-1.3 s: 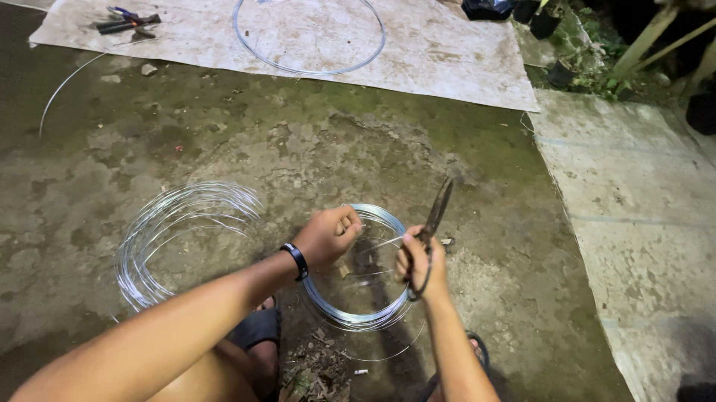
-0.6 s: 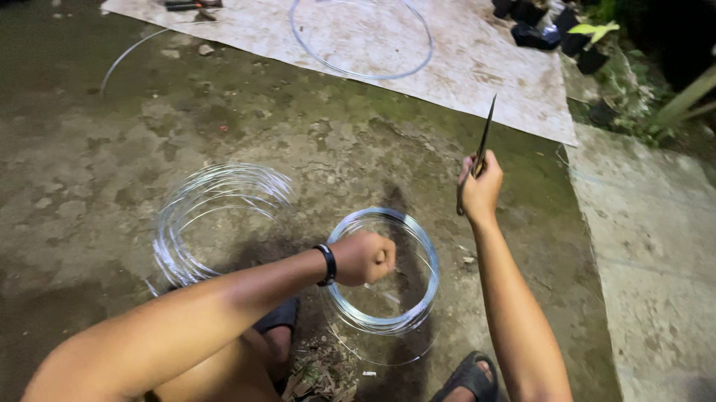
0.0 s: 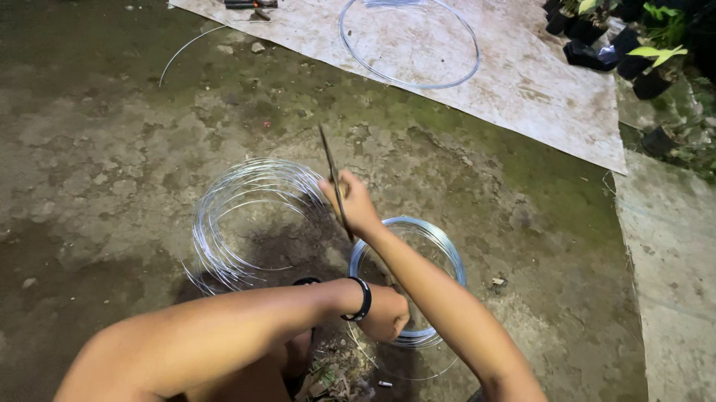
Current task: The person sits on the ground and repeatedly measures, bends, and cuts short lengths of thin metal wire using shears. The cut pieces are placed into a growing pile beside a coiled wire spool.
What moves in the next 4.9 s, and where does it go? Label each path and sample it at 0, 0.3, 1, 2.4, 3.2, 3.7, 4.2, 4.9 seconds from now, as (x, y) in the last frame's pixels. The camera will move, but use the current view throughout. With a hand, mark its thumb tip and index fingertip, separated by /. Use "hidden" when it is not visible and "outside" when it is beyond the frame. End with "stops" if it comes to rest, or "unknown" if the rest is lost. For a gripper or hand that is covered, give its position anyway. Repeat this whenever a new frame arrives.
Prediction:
metal shears: (338, 190) (400, 263) outside outside stops
thin curved length of wire: (456, 360) (456, 360) (456, 360) (456, 360) (470, 333) (482, 315) (507, 283) (494, 289)
left hand: (384, 332)/(375, 333) (386, 327)/(385, 327) (372, 273)/(376, 270) (384, 235)/(383, 232) (388, 221)/(385, 224) (383, 217)/(381, 220) (392, 219)/(395, 219) (418, 209)/(417, 211)
right hand: (320, 184)/(328, 189) (389, 265)/(402, 255) outside/(399, 398) (242, 294)/(243, 276) (460, 325)/(467, 316) (468, 309)/(468, 311) (484, 278)/(479, 276) (439, 294)/(435, 286)

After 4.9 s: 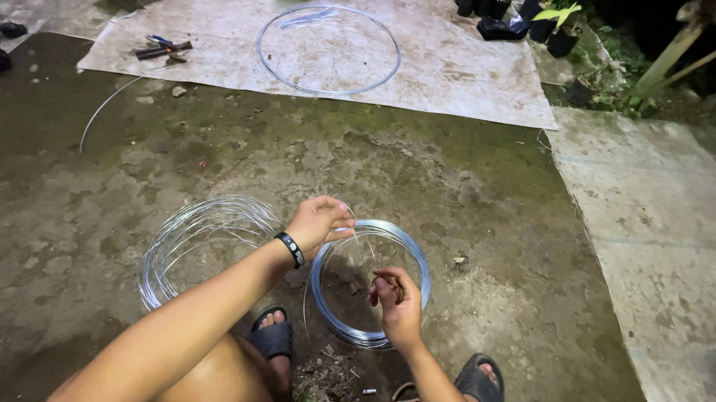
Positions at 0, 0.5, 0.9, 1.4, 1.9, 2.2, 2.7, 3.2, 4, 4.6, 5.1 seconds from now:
thin curved length of wire: (373, 257) (359, 248) (421, 223) (442, 248) (394, 266) (390, 270) (389, 268) (387, 271) (395, 261) (414, 261) (412, 263)
left hand: (344, 206)/(345, 209) (332, 190)/(336, 193) (387, 165)/(388, 165) (415, 219)/(417, 217) (389, 222)/(392, 221) (384, 222)/(386, 220) (377, 218)/(379, 216) (376, 219)/(371, 211) (393, 226)/(387, 217) (411, 234)/(407, 222) (410, 235)/(403, 220)
right hand: (378, 281)/(375, 274) (368, 294)/(367, 287) (420, 248)/(415, 248) (455, 263)/(456, 268) (438, 285)/(438, 289) (436, 287)/(437, 291) (436, 289)/(436, 293) (432, 291)/(431, 294) (432, 271)/(426, 259) stops

